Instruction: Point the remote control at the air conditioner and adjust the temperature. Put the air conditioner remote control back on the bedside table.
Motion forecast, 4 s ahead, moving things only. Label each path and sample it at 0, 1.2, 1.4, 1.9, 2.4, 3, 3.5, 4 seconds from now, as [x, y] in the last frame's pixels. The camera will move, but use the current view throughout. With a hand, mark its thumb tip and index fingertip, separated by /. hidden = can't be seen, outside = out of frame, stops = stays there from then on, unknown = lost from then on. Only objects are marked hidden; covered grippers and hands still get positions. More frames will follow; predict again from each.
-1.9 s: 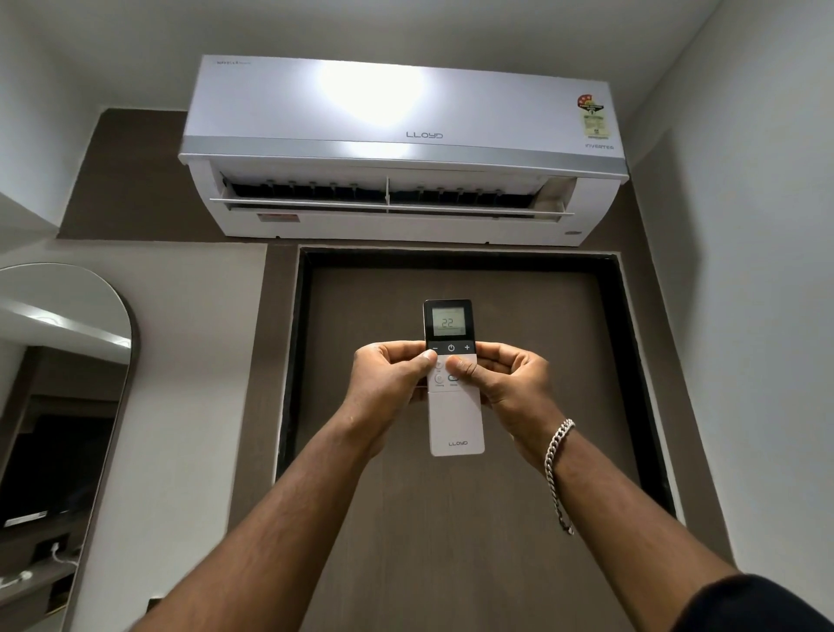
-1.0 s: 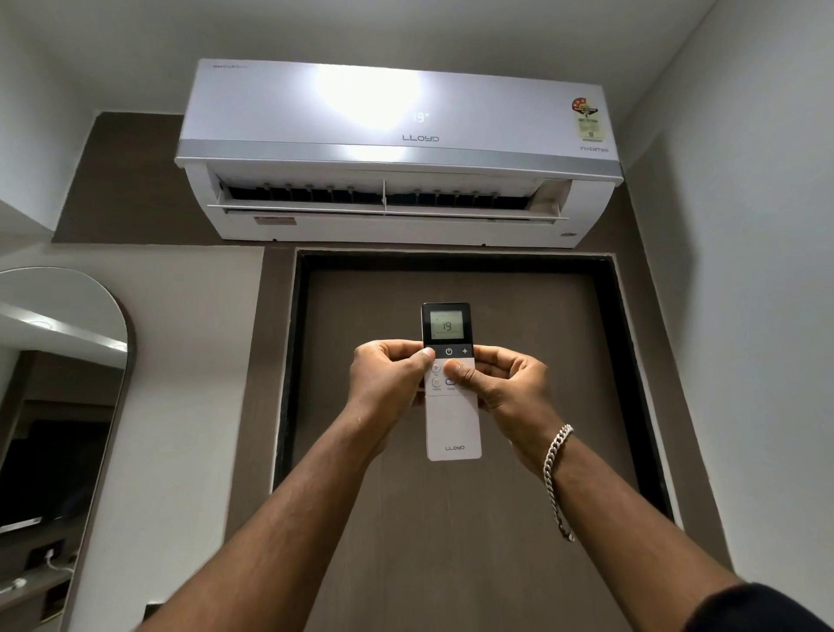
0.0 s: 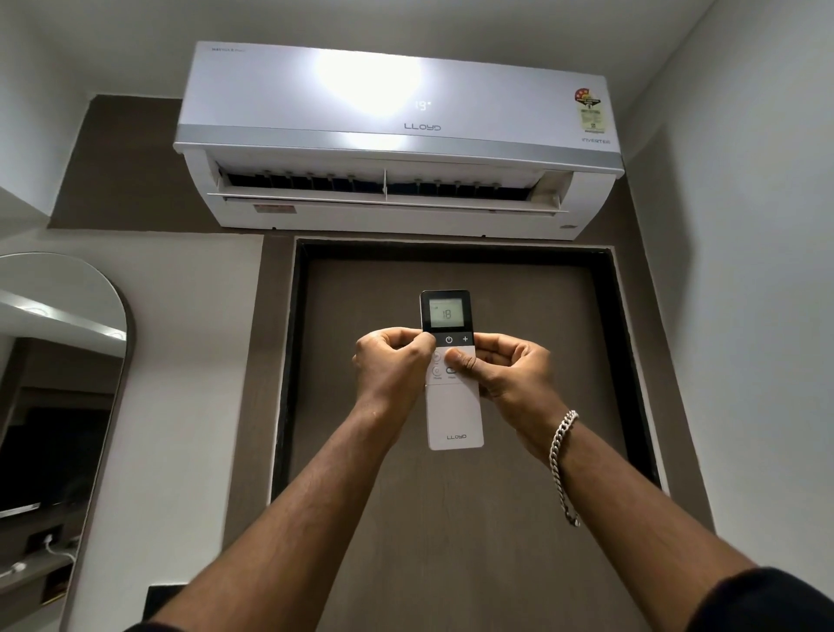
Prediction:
white air conditioner remote control: [451, 369] [462, 366] [463, 369] [463, 365] [462, 363] outside outside hidden
left hand: [426, 336]/[430, 344] [439, 334]/[438, 339] [443, 337]/[439, 340] [442, 334]/[444, 340] [443, 333]/[441, 336] outside outside unknown
right hand: [451, 360]/[459, 341] [463, 357]/[467, 340] [464, 359]/[470, 341] [464, 356]/[470, 339] [463, 356]/[471, 338] outside outside unknown

